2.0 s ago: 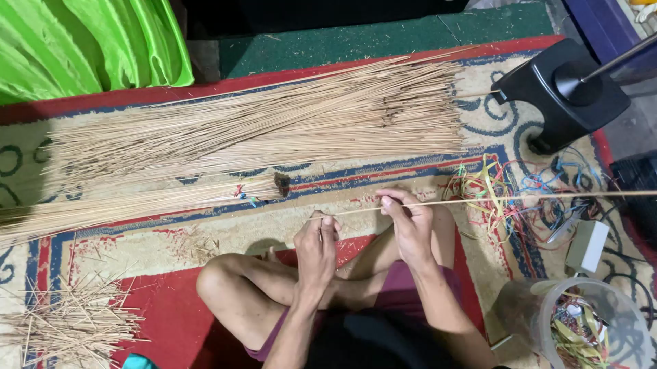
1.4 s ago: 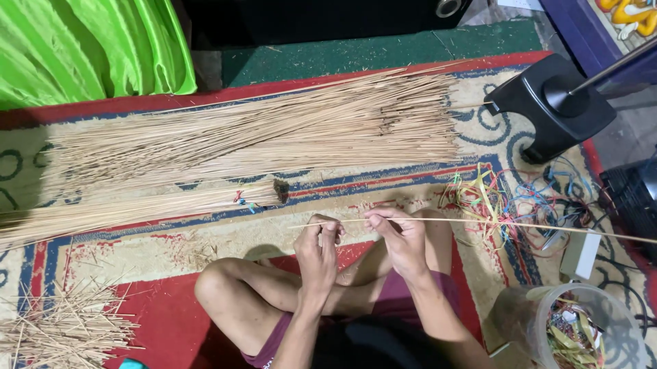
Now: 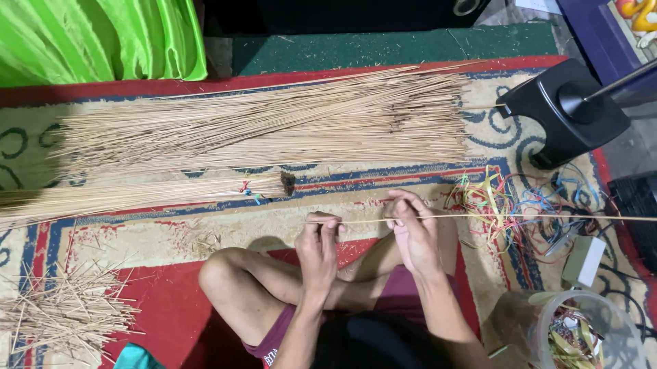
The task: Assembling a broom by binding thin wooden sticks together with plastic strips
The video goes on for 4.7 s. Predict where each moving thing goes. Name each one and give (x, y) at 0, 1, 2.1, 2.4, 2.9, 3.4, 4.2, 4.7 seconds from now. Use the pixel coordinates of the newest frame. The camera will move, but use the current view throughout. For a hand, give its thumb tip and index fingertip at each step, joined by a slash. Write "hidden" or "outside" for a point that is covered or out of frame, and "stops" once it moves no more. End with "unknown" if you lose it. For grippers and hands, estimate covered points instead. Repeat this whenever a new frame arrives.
thin wooden stick: (452, 215) (437, 220) (369, 229) (380, 222) (395, 225) (390, 226) (363, 225) (391, 223)
left hand: (329, 218)/(339, 223) (330, 218)/(339, 230) (340, 225)/(353, 228) (337, 221)/(349, 221) (338, 223)/(350, 224) (347, 225)/(357, 225) (354, 224)/(370, 223) (332, 222)/(353, 228)
right hand: (398, 203)/(389, 192) (394, 209)/(388, 199) (407, 212)/(380, 224) (387, 217)/(380, 216) (387, 223)/(377, 222) (391, 224)/(378, 223) (374, 225)/(367, 232) (375, 244)/(375, 231)

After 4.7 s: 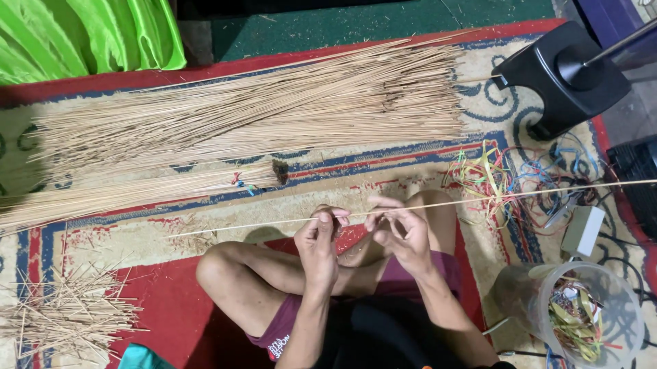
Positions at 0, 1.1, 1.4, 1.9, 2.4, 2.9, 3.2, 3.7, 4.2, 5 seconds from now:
thin wooden stick: (385, 210) (385, 212) (376, 204) (367, 213) (375, 214) (375, 217) (367, 217) (393, 211) (383, 215) (371, 219)
left hand: (324, 213)/(346, 217) (353, 213)/(361, 224) (278, 208)/(293, 212) (345, 211)/(354, 212) (331, 214)/(340, 216) (350, 217)/(356, 224) (353, 219)/(358, 224) (301, 215)/(316, 216) (353, 223)/(358, 229) (347, 217)/(350, 221)
right hand: (369, 233)/(369, 219) (397, 208)/(383, 210) (413, 200)/(400, 203) (394, 205)/(378, 208) (402, 208)/(387, 211) (375, 214)/(370, 216) (378, 211)/(377, 216) (396, 204)/(389, 212) (386, 209)/(380, 218) (381, 216)/(376, 219)

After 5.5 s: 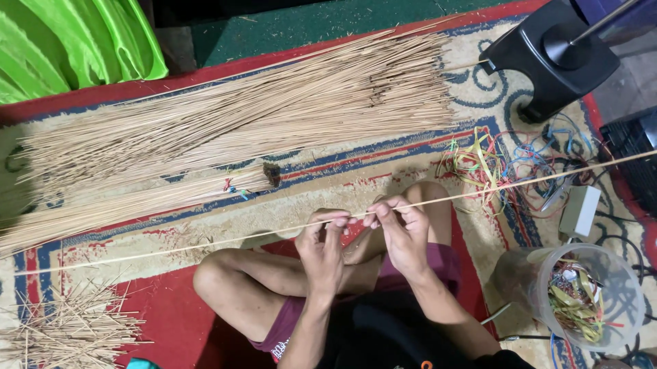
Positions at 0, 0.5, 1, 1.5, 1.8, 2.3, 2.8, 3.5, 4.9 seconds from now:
thin wooden stick: (359, 215) (360, 214) (356, 212) (345, 216) (336, 216) (335, 223) (335, 223) (354, 220) (321, 219)
left hand: (341, 214)/(348, 219) (326, 213)/(340, 213) (318, 212)/(334, 212) (327, 214)/(338, 216) (317, 212)/(330, 216) (317, 217)/(330, 223) (324, 219)/(335, 223) (341, 219)/(355, 237) (341, 214)/(347, 211)
right hand: (378, 207)/(367, 211) (371, 207)/(369, 192) (396, 201)/(380, 194) (383, 204)/(371, 201) (390, 203)/(375, 205) (376, 215)/(367, 217) (382, 214)/(363, 216) (394, 213)/(376, 214) (378, 205)/(375, 193)

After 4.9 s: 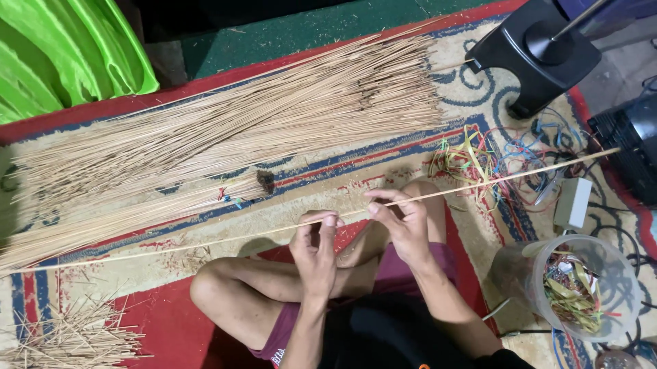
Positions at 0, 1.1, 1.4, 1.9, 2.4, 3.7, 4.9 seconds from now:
thin wooden stick: (313, 221) (263, 232) (255, 223) (242, 230) (234, 237) (206, 247) (228, 258)
left hand: (332, 216)/(338, 212) (323, 213)/(329, 211) (310, 211)/(323, 212) (308, 212)/(322, 211) (294, 219)/(307, 215) (328, 219)/(330, 214) (284, 240)/(299, 228)
right hand: (368, 205)/(366, 193) (373, 199)/(362, 203) (365, 207)/(355, 210) (389, 193)/(376, 198) (388, 199)/(375, 204) (387, 205)/(367, 218) (417, 222)/(414, 223)

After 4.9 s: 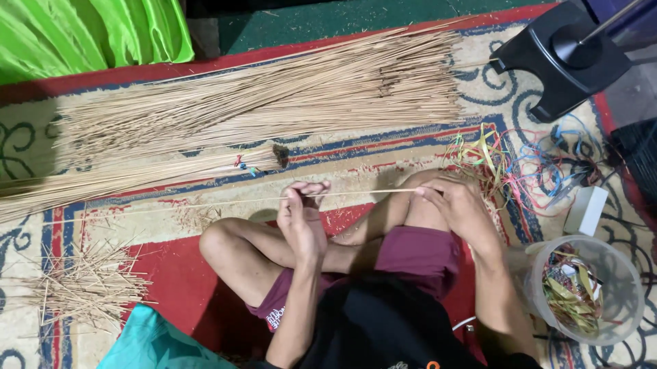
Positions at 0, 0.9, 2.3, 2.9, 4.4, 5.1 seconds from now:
thin wooden stick: (236, 202) (307, 237) (300, 257) stops
thin wooden stick: hidden hidden (303, 125) (392, 140) (425, 162) (424, 169)
left hand: (288, 191)/(304, 183) (266, 217)/(262, 202) (292, 118)/(298, 128) (291, 150)/(306, 147) (315, 176)/(325, 186) (317, 181)/(333, 186)
right hand: (416, 191)/(413, 193) (406, 212)/(421, 218) (368, 119)/(366, 125) (423, 138)/(411, 137) (399, 159)/(391, 167) (370, 174)/(365, 183)

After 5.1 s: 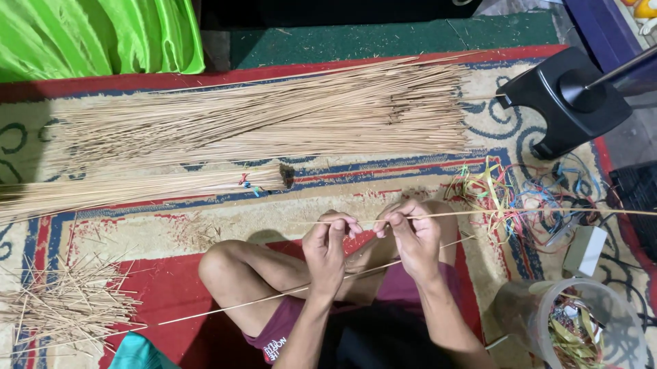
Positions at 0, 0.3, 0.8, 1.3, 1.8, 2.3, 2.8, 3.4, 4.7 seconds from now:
thin wooden stick: (452, 213) (451, 211) (441, 214) (433, 213) (425, 209) (416, 211) (407, 208) (369, 211) (364, 216)
left hand: (340, 217)/(355, 222) (328, 213)/(346, 215) (339, 210)/(356, 213) (339, 212)/(353, 215) (330, 211)/(344, 213) (334, 210)/(348, 215) (325, 208)/(340, 213) (328, 210)/(343, 210) (335, 215)/(346, 215)
right hand: (393, 213)/(386, 219) (393, 207)/(393, 182) (381, 210)/(379, 190) (382, 207)/(380, 189) (395, 205)/(387, 191) (386, 206)/(380, 194) (397, 204)/(387, 203) (394, 203)/(384, 205) (385, 214)/(383, 212)

